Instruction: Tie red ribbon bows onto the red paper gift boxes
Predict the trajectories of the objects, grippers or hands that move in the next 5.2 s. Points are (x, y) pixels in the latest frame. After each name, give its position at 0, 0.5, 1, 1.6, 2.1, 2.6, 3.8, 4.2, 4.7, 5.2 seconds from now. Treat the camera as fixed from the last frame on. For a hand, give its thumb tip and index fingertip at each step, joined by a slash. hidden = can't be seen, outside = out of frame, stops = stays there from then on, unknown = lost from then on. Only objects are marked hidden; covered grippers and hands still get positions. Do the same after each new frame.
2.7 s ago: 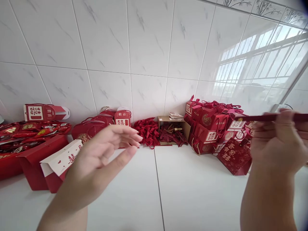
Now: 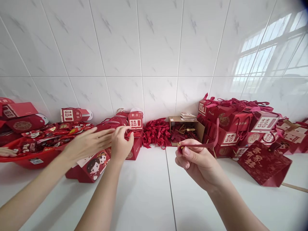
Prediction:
red and cream gift box with cartoon couple: (92, 165) (94, 164) (95, 163) (154, 156) (173, 166) (168, 161) (168, 166) (172, 173) (177, 202) (176, 179)
plain red gift box: (75, 168) (76, 157) (78, 146) (160, 135) (155, 138) stops
dark red handle strap: (208, 146) (210, 144) (217, 137) (222, 134) (211, 154) (206, 170) (206, 171) (194, 137) (173, 153) (194, 166)
right hand: (183, 151)/(181, 145) (187, 149)/(185, 145) (199, 141)/(199, 137) (205, 136)/(204, 132) (175, 152)/(175, 148) (176, 150)/(175, 150) (177, 151)/(176, 149) (173, 154)/(177, 147) (172, 181)/(174, 169) (179, 181)/(189, 177)

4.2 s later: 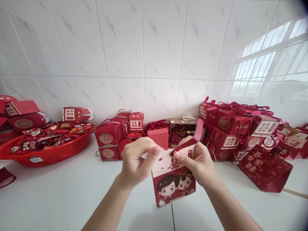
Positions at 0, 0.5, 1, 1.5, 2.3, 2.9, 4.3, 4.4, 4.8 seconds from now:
red and cream gift box with cartoon couple: (173, 175) (180, 202) (182, 181) (185, 174) (172, 144) (174, 156) (253, 169) stops
plain red gift box: (158, 138) (158, 138) (158, 138) (158, 138) (158, 138) (158, 138) (158, 138) (159, 142) (163, 146)
dark red handle strap: (195, 139) (174, 154) (197, 168) (202, 167) (198, 186) (200, 181) (259, 151) stops
left hand: (161, 149)/(163, 158) (164, 148)/(167, 148) (180, 167)/(186, 169) (178, 169)/(185, 167) (166, 165)/(183, 173) (164, 164)/(167, 161) (152, 144)/(144, 132) (156, 146)/(146, 132) (157, 142)/(158, 141)
right hand: (175, 155)/(179, 148) (173, 182)/(175, 170) (180, 183)/(191, 179) (182, 176)/(190, 176) (184, 168)/(176, 157) (185, 163)/(181, 166) unknown

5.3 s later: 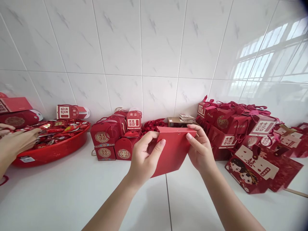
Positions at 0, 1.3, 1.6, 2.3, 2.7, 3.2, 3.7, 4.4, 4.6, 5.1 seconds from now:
plain red gift box: (169, 151) (156, 139) (154, 141) (161, 145) (162, 143) (162, 144) (164, 143) (168, 141) (167, 142) (164, 144)
white illustrated wedding card: hidden (184, 117) (164, 131) (162, 149) stops
dark red handle strap: hidden hidden hidden hidden hidden hidden hidden hidden (193, 138) (184, 123)
left hand: (166, 142)/(166, 144) (155, 143)/(155, 141) (155, 143)/(155, 142) (151, 142)/(156, 142) (152, 142)/(152, 138) (152, 142)/(154, 142) (160, 145)/(155, 143) stops
right hand: (188, 134)/(188, 128) (181, 116)/(181, 115) (173, 130)/(169, 126) (167, 141)/(165, 140) (164, 142)/(164, 141) (163, 143)/(163, 142) (163, 143)/(163, 142) (192, 140)/(190, 137) (194, 136)/(194, 134) (191, 125)/(192, 124)

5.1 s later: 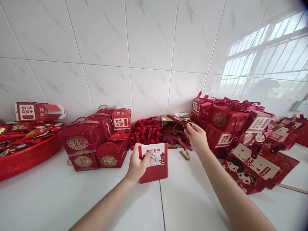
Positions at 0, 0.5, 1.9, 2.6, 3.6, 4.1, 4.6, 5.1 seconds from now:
plain red gift box: (154, 164) (162, 166) (191, 225) (157, 167) (159, 169) (158, 170) (159, 170) (171, 159)
white illustrated wedding card: (154, 155) (164, 159) outside (157, 156) (159, 159) (159, 160) (161, 160) (172, 154)
dark red handle strap: (179, 122) (248, 151) (192, 188) (156, 166) (148, 163) (146, 165) (147, 166) (156, 154)
left hand: (151, 150)/(146, 151) (160, 156)/(157, 154) (191, 225)/(180, 215) (155, 151)/(149, 150) (158, 154)/(155, 152) (158, 154)/(155, 153) (160, 156)/(155, 156) (156, 158)/(150, 150)
right hand: (188, 124)/(188, 123) (205, 134)/(208, 130) (194, 161)/(191, 161) (166, 151)/(164, 151) (161, 150)/(158, 149) (161, 151)/(158, 149) (161, 150)/(166, 142) (175, 146)/(184, 146)

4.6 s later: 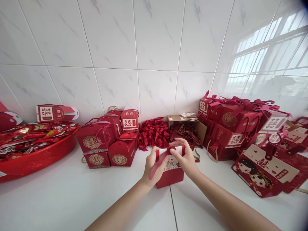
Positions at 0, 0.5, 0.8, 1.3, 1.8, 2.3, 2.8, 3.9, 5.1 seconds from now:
plain red gift box: (170, 169) (184, 157) (187, 161) (187, 161) (190, 157) (192, 155) (191, 152) (195, 153) (180, 163)
white illustrated wedding card: (171, 159) (184, 153) (186, 157) (181, 166) (185, 161) (188, 157) (189, 154) (194, 156) (182, 162)
dark red handle strap: (158, 164) (168, 153) (166, 148) (169, 163) (167, 165) (173, 169) (177, 181) (181, 183) (177, 167)
left hand: (170, 155)/(165, 155) (168, 156)/(162, 148) (163, 150)/(167, 153) (165, 162)/(165, 158) (171, 162)/(177, 160) (173, 165)/(181, 165) (173, 177)/(188, 181) (178, 173)/(192, 173) (166, 158)/(180, 160)
right hand: (171, 149)/(175, 141) (187, 145)/(196, 145) (192, 153)/(202, 150) (179, 181)/(190, 179) (182, 173)/(195, 171) (184, 170)/(196, 169) (191, 170)/(208, 177) (200, 178)/(217, 189) (182, 169)/(181, 165)

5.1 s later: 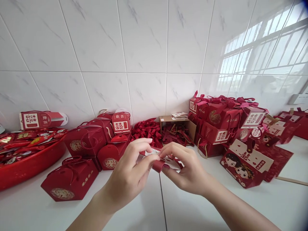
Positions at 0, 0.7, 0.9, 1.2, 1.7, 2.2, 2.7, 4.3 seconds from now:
plain red gift box: (161, 162) (164, 168) (163, 171) (167, 179) (169, 168) (168, 172) (209, 176) (267, 162)
white illustrated wedding card: (164, 161) (165, 166) (164, 167) (167, 170) (169, 160) (169, 164) (212, 167) (268, 155)
dark red handle strap: (158, 166) (160, 156) (159, 152) (160, 149) (166, 145) (160, 148) (204, 148) hidden
left hand: (148, 159)/(160, 159) (152, 159)/(157, 159) (155, 158)/(159, 157) (160, 159)/(161, 145) (167, 168)/(164, 157) (168, 173)/(167, 160) (178, 205)/(177, 177) (179, 212)/(178, 183)
right hand: (164, 167)/(162, 163) (164, 163)/(172, 168) (164, 162)/(171, 164) (164, 159)/(171, 159) (169, 152)/(170, 148) (172, 156)/(172, 152) (214, 155)/(213, 151) (234, 126)/(241, 119)

